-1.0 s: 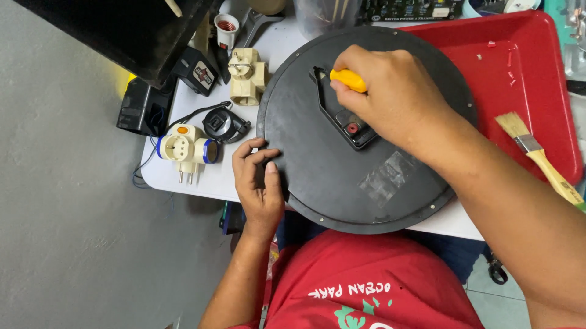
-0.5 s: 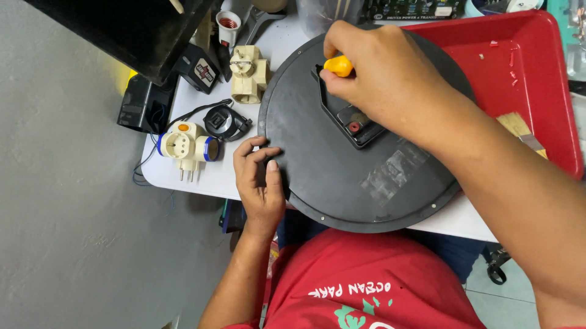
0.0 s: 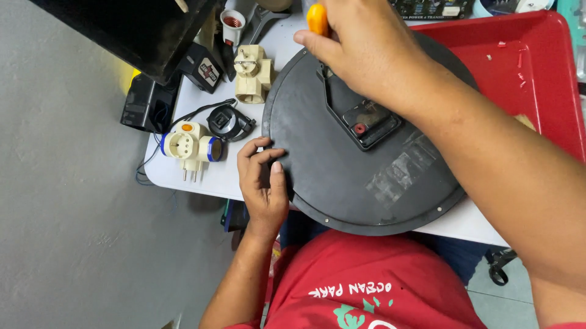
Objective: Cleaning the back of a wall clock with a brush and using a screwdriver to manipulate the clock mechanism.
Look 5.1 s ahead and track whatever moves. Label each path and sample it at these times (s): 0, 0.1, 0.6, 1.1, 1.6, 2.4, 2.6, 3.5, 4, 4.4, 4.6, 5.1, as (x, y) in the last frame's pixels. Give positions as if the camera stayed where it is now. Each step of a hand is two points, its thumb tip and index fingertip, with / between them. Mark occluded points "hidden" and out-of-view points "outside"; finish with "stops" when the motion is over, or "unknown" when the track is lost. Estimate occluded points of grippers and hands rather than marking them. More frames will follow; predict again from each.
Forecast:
round black wall clock: (372, 131) (372, 131) (373, 131) (372, 131) (372, 132) (372, 131) (375, 130) (371, 142) (361, 143) stops
yellow-handled screwdriver: (319, 32) (325, 25) (312, 43) (328, 28) (317, 34) (403, 21) (452, 38) (497, 124) (440, 118) (382, 104) (381, 102) (379, 120)
left hand: (275, 164)/(281, 152) (274, 164)/(281, 152) (275, 164)/(281, 151) (274, 165)/(280, 152) (274, 165)/(281, 152) (275, 165)/(277, 149) (277, 161)/(266, 138) (274, 118)/(267, 102) (253, 129)/(253, 115) (246, 129)/(249, 116) (246, 128)/(250, 116) (249, 129)/(254, 115)
right hand: (299, 37)/(334, 35) (302, 26)/(338, 45) (295, 50)/(326, 49) (308, 29)/(343, 31) (299, 39)/(332, 40) outside/(418, 1) (477, 4)/(455, 27) (536, 110)/(507, 113) (452, 135)/(448, 111) (393, 119)/(388, 102) (391, 114)/(386, 97) (385, 133)/(371, 115)

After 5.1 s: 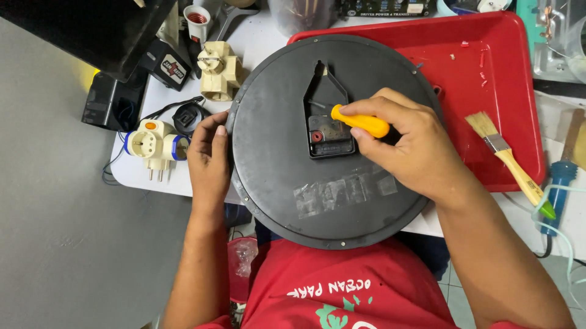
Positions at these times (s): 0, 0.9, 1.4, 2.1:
yellow-handled screwdriver: (351, 118) (395, 79) (355, 72) (324, 68)
right hand: (357, 131)/(342, 113) (407, 80)/(400, 65) (345, 79)/(356, 69) (316, 81)/(330, 69)

